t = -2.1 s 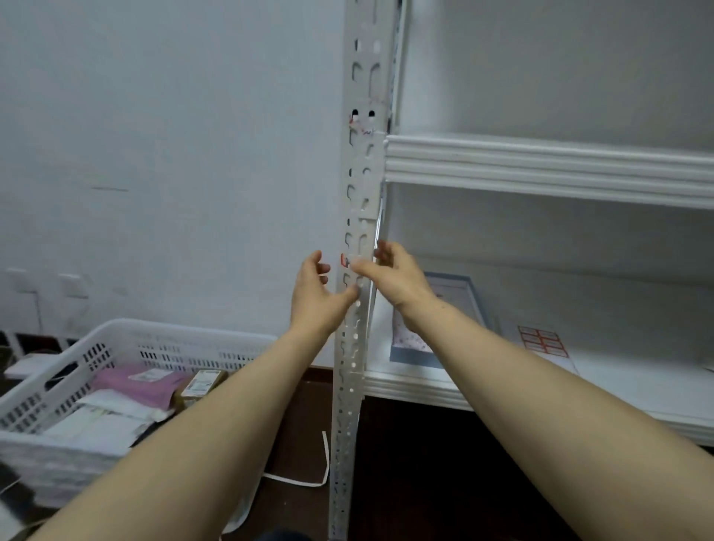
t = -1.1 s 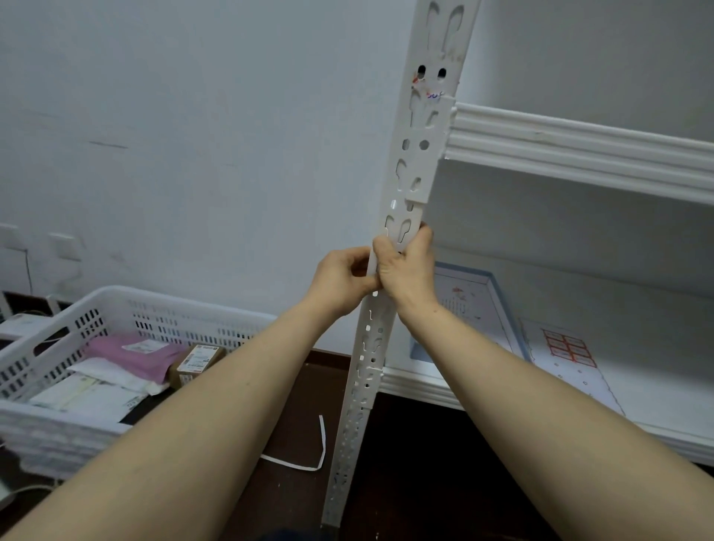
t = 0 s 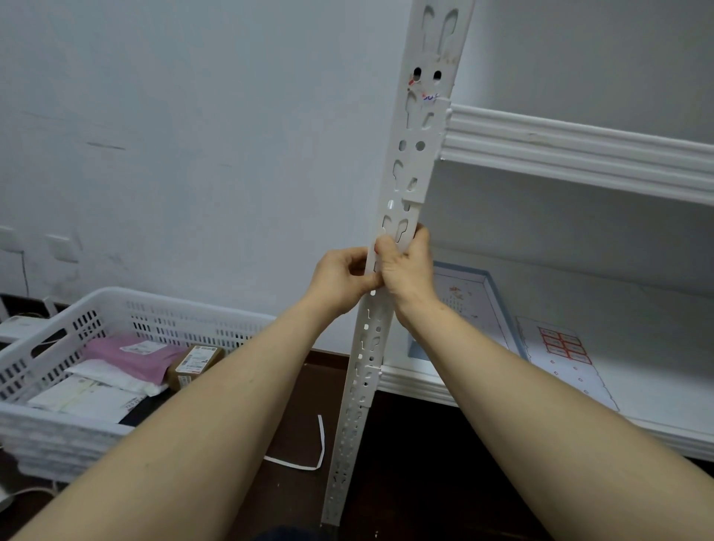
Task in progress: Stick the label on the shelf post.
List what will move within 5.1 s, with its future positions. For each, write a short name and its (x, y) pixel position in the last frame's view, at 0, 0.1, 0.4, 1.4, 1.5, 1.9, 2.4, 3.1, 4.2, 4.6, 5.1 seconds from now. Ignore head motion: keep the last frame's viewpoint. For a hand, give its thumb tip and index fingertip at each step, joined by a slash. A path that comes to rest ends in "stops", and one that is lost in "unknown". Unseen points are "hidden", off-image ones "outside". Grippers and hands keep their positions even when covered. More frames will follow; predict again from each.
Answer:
left hand: (385, 276)/(386, 272) (386, 274)/(386, 270) (385, 275)/(386, 267) (384, 277)/(388, 272) (384, 278)/(385, 275) (385, 276)/(388, 272) (400, 275)/(392, 257) (481, 295)/(489, 288) (482, 296)/(486, 290) (452, 277)/(444, 302) (382, 247)/(362, 237)
right hand: (379, 240)/(395, 225) (379, 241)/(395, 225) (381, 238)/(395, 225) (375, 236)/(397, 227) (376, 237)/(396, 228) (377, 247)/(395, 234) (389, 258)/(411, 231) (511, 290)/(504, 294) (504, 300)/(492, 295) (451, 275)/(440, 255) (395, 246)/(390, 229)

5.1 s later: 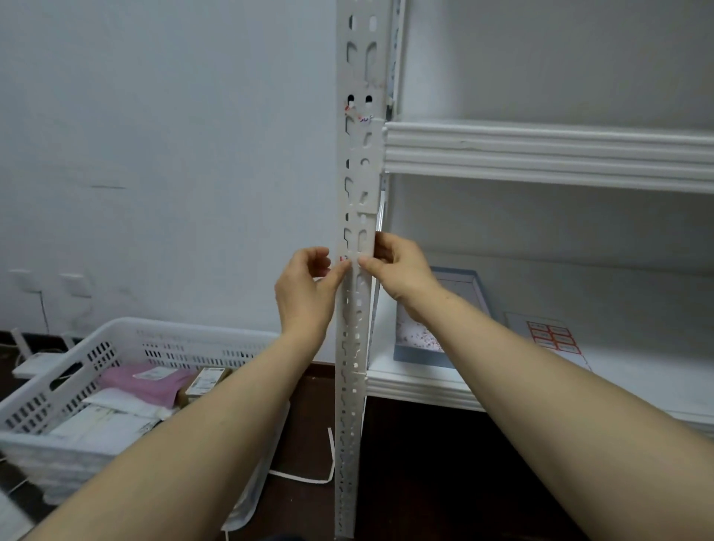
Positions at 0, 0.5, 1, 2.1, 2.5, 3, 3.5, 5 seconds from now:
left hand: (346, 258)/(328, 250) (350, 256)/(359, 249) (349, 258)/(360, 253) (348, 256)/(350, 272) (346, 256)/(349, 273) (346, 259)/(357, 254) stops

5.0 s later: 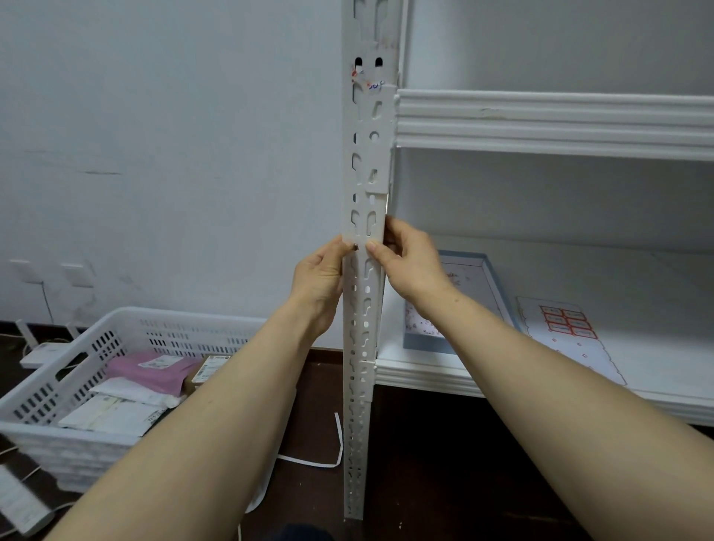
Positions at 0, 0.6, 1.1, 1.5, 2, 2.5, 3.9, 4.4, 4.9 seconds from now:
left hand: (356, 244)/(371, 241) (351, 245)/(362, 235) (350, 247)/(362, 236) (352, 248)/(347, 248) (357, 245)/(349, 248) (355, 248)/(351, 253) (485, 275)/(486, 272) (466, 277)/(470, 269) (461, 273)/(463, 263)
right hand: (368, 243)/(366, 221) (368, 242)/(365, 221) (368, 243)/(364, 223) (368, 241)/(362, 222) (367, 242)/(363, 223) (368, 241)/(366, 221) (505, 291)/(509, 286) (508, 306)/(494, 295) (499, 300)/(489, 289)

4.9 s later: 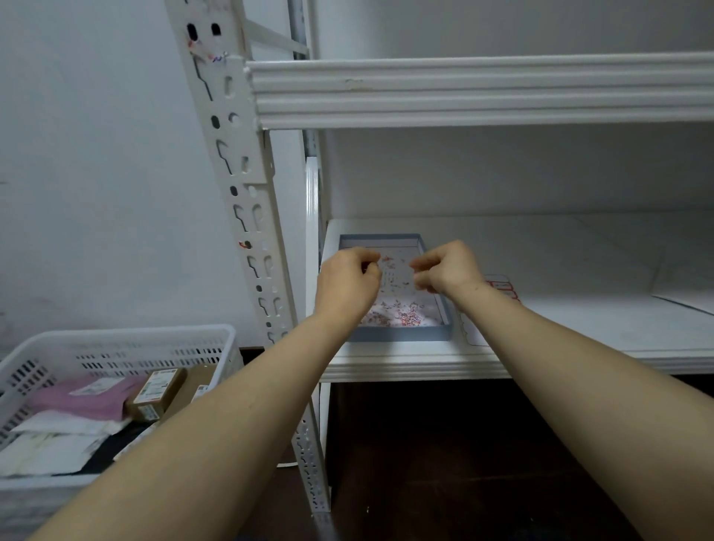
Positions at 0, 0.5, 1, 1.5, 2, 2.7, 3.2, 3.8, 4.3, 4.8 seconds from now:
left hand: (372, 260)/(377, 248) (229, 249)/(219, 235) (243, 238)/(257, 236) (248, 241)/(262, 237) (246, 243)/(257, 232) (245, 243)/(260, 243) (250, 242)/(262, 229) (228, 251)/(255, 238) (228, 252)/(253, 237) (229, 249)/(244, 243)
right hand: (421, 282)/(411, 271) (282, 220)/(277, 215) (253, 196)/(260, 205) (256, 197)/(261, 208) (255, 196)/(261, 206) (254, 196)/(262, 208) (254, 198)/(262, 208) (238, 254)/(251, 221) (243, 252)/(252, 253) (249, 249)/(252, 260)

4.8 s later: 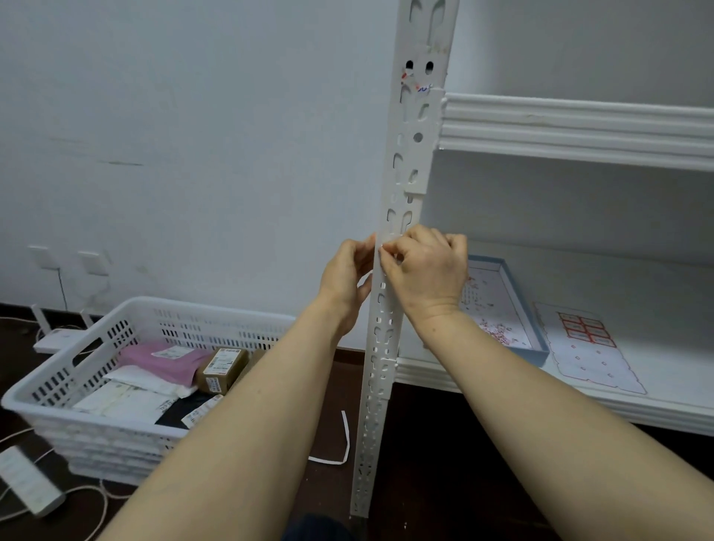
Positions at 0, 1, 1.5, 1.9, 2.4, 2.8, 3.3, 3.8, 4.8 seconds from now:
left hand: (370, 246)/(388, 243) (365, 252)/(388, 240) (365, 253)/(393, 241) (450, 263)/(461, 246) (527, 262)/(523, 257) (520, 269)/(508, 285) (497, 279)/(495, 278) (382, 247)/(357, 231) (385, 252)/(393, 235)
right hand: (386, 249)/(390, 259) (387, 257)/(390, 257) (419, 246)/(427, 256) (471, 262)/(469, 260) (536, 272)/(524, 270) (530, 285)/(529, 291) (525, 283)/(510, 288) (421, 237)/(413, 229) (410, 221)/(403, 218)

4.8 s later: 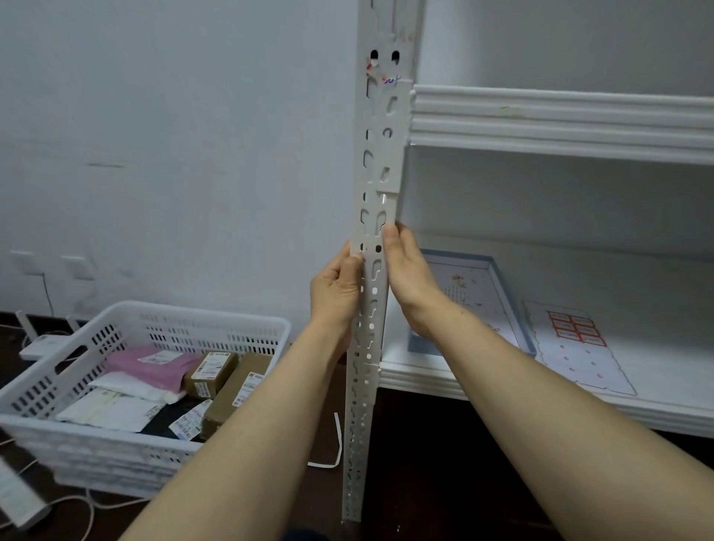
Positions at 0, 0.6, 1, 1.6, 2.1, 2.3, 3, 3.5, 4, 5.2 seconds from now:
left hand: (361, 255)/(370, 236) (363, 263)/(358, 244) (407, 277)/(353, 255) (478, 286)/(466, 251) (454, 286)/(458, 275) (402, 271)/(386, 258) (366, 253)/(371, 248) (368, 251)/(376, 243) (367, 252)/(376, 243) (372, 249)/(375, 244)
right hand: (386, 222)/(380, 218) (380, 220)/(376, 224) (399, 282)/(392, 293) (507, 281)/(514, 299) (511, 278)/(497, 290) (485, 277)/(467, 261) (391, 210)/(374, 223) (390, 212)/(370, 225) (390, 213)/(370, 227) (390, 212)/(376, 231)

